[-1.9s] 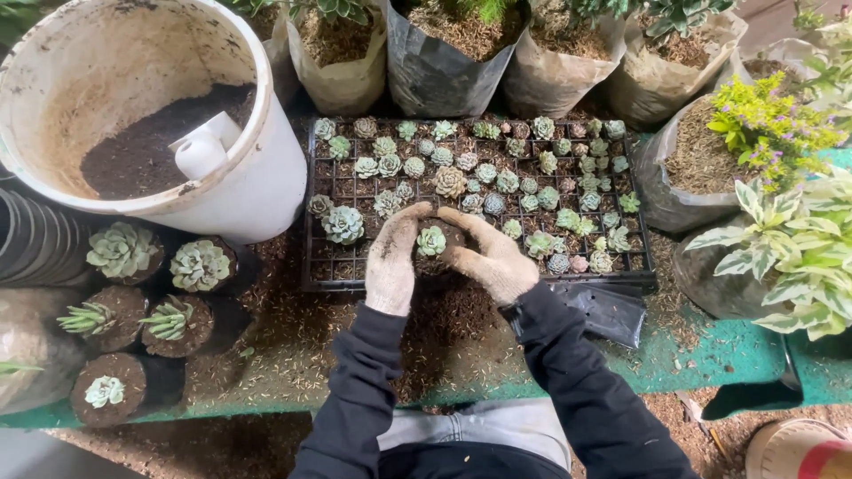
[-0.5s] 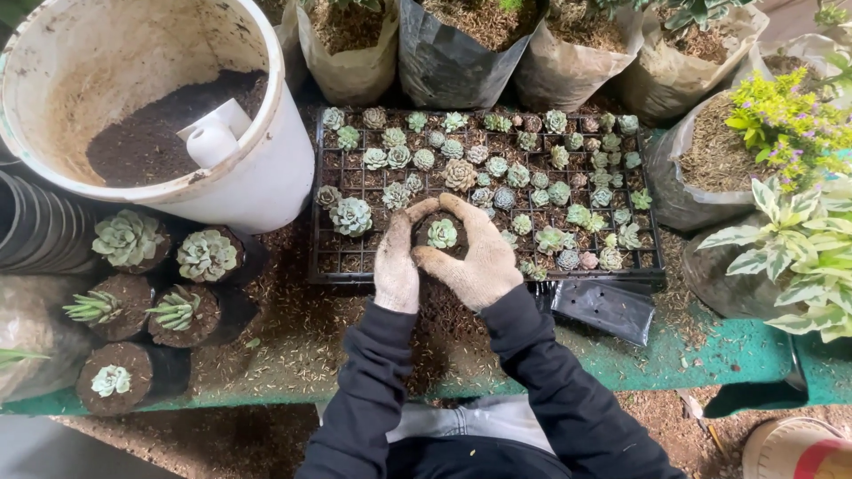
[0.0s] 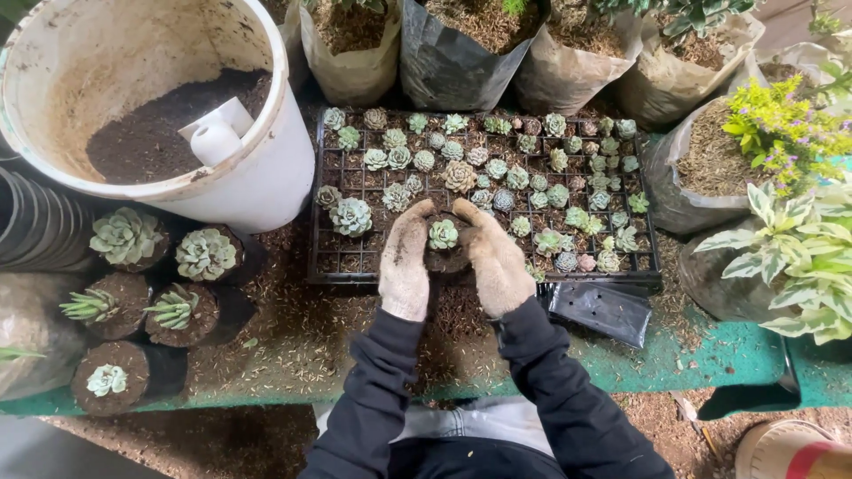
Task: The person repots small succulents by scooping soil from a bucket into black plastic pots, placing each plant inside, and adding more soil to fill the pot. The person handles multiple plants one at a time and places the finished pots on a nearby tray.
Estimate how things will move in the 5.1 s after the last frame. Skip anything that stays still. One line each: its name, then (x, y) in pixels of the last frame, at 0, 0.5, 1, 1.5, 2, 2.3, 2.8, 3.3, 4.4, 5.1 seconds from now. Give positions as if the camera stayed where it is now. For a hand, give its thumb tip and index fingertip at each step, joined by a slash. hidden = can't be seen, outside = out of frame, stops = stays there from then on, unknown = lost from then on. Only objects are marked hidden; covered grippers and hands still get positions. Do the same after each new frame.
left hand: (419, 226)/(426, 204) (397, 284)/(412, 216) (391, 277)/(414, 213) (412, 227)/(426, 209) (418, 234)/(420, 209) (419, 230)/(426, 208) (396, 253)/(414, 214) (386, 289)/(408, 216) (398, 252)/(411, 213) (383, 287)/(406, 216)
right hand: (484, 221)/(459, 204) (473, 231)/(459, 199) (463, 212)/(442, 198) (445, 205)/(444, 197) (454, 213)/(443, 214) (468, 226)/(451, 204) (461, 237)/(455, 209) (459, 240)/(453, 207) (451, 247)/(459, 206) (461, 239)/(452, 208)

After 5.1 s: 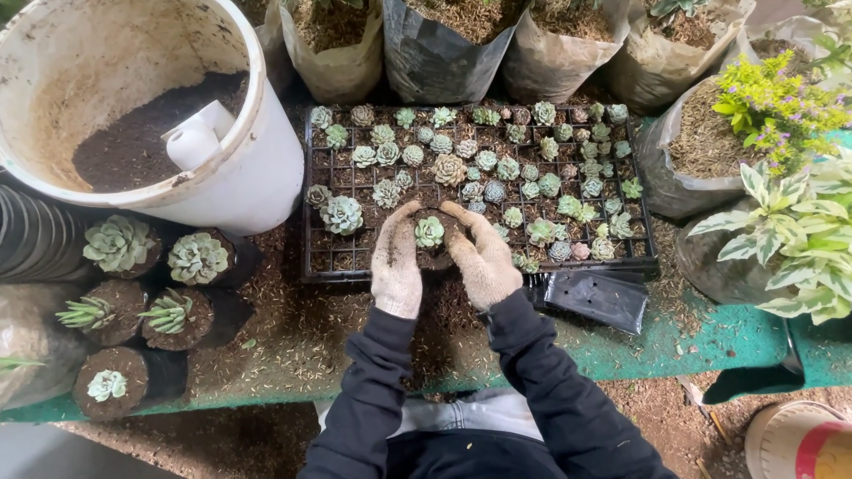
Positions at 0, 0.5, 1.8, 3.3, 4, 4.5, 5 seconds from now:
left hand: (377, 282)/(398, 211) (388, 248)/(403, 206) (419, 210)/(424, 201) (399, 241)/(400, 210) (434, 253)/(406, 213) (413, 249)/(401, 216) (402, 223)/(411, 202)
right hand: (451, 231)/(442, 201) (448, 218)/(436, 198) (447, 212)/(439, 211) (465, 227)/(447, 208) (456, 231)/(449, 200) (438, 246)/(447, 199) (452, 233)/(447, 199)

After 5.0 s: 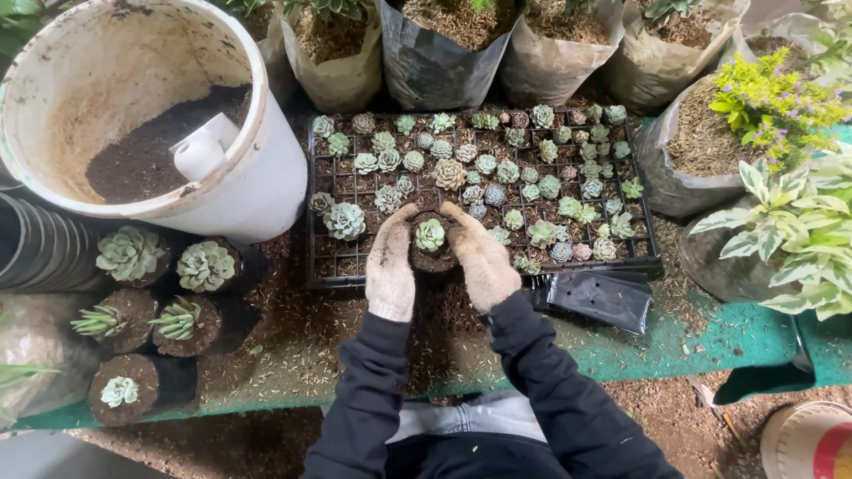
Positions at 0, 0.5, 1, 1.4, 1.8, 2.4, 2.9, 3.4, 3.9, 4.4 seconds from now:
black pot with pale green rosette succulent: (431, 241) (437, 242) (435, 243) (436, 242) (433, 242) (422, 254) (248, 386) (201, 386) (191, 389) (191, 389)
black plastic bag pot: (600, 301) (600, 301) (600, 301) (600, 301) (600, 301) (600, 301) (600, 301) (600, 301) (600, 301) (574, 296)
left hand: (400, 227)/(409, 206) (409, 223)/(415, 205) (416, 223)/(417, 207) (391, 245)/(400, 214) (423, 270)/(395, 230) (443, 280)/(390, 229) (288, 393)/(210, 374) (248, 377)/(170, 404) (262, 382)/(172, 432) (404, 298)/(384, 271)
right hand: (450, 236)/(445, 203) (463, 213)/(443, 192) (437, 204)/(435, 197) (453, 211)/(442, 200) (466, 248)/(459, 212) (437, 281)/(438, 229) (285, 387)/(262, 334) (254, 392)/(230, 359) (341, 346)/(323, 325) (559, 307)/(573, 276)

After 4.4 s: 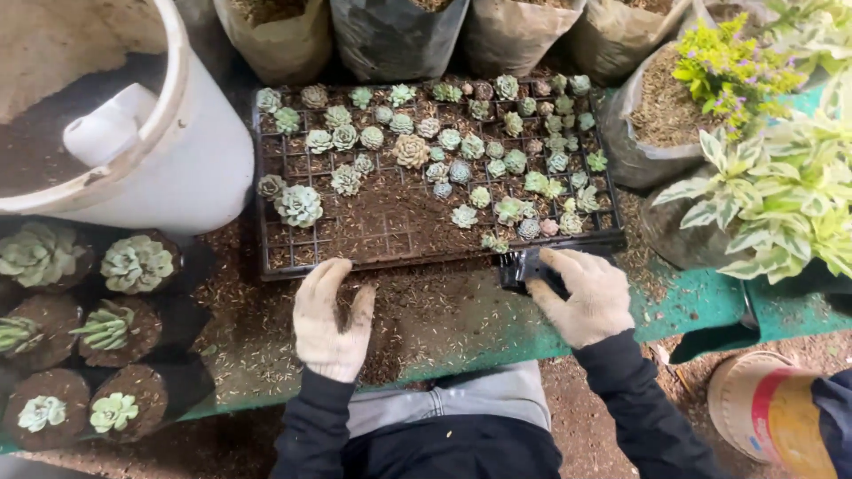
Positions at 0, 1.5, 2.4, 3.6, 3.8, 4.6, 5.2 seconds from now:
black plastic bag pot: (543, 273) (455, 258) (429, 227) (390, 238) (403, 234) (406, 251) (409, 250)
left hand: (368, 287)/(345, 260) (467, 300)/(438, 240) (402, 265)/(404, 239) (366, 242)/(360, 205) (384, 247)/(380, 213) (400, 300)/(365, 265) (327, 242)/(339, 203)
right hand: (530, 286)/(542, 253) (471, 238)/(450, 215) (421, 267)/(417, 224) (425, 280)/(410, 235) (410, 303)/(405, 282) (378, 324)/(382, 263) (465, 242)/(419, 273)

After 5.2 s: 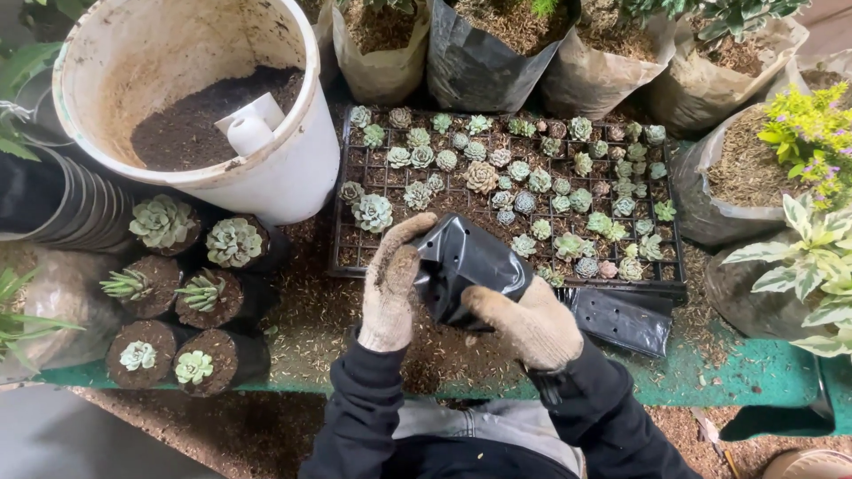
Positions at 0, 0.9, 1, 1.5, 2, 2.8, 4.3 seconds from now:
black plastic bag pot: (471, 269) (459, 267) (455, 264) (462, 273) (461, 275) (450, 278) (455, 280)
left hand: (409, 248)/(421, 215) (404, 225)/(388, 235) (380, 204)/(394, 210) (408, 242)/(419, 221) (409, 258)/(426, 227) (402, 256)/(409, 227) (397, 253)/(426, 230)
right hand: (528, 269)/(475, 293) (444, 330)/(445, 296) (442, 324)/(442, 290) (430, 314)/(424, 270) (413, 322)/(426, 266) (461, 280)/(448, 277) (476, 311)/(464, 310)

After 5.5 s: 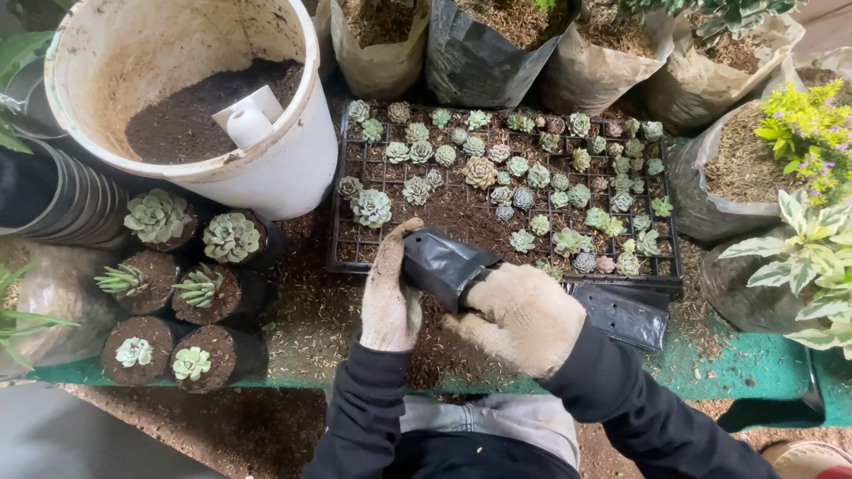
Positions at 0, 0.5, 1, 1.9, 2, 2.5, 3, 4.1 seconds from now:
black plastic bag pot: (446, 267) (439, 274) (441, 275) (419, 256) (409, 255) (382, 255) (370, 250) (369, 249)
white plastic scoop: (249, 118) (249, 118) (249, 118) (249, 118) (249, 118) (233, 94) (177, 82) (165, 119)
left hand: (392, 236)/(413, 224) (385, 232)/(411, 227) (394, 248)/(420, 241) (379, 238)/(417, 241) (378, 241)/(402, 236) (395, 282)/(362, 240) (408, 284)/(350, 234) (396, 278)/(354, 235)
right hand: (460, 314)/(464, 313) (465, 267)/(478, 210) (479, 263)/(474, 244) (434, 213)/(422, 198) (405, 176)/(398, 143) (202, 103)/(256, 73) (213, 51)/(275, 66) (195, 92)/(250, 100)

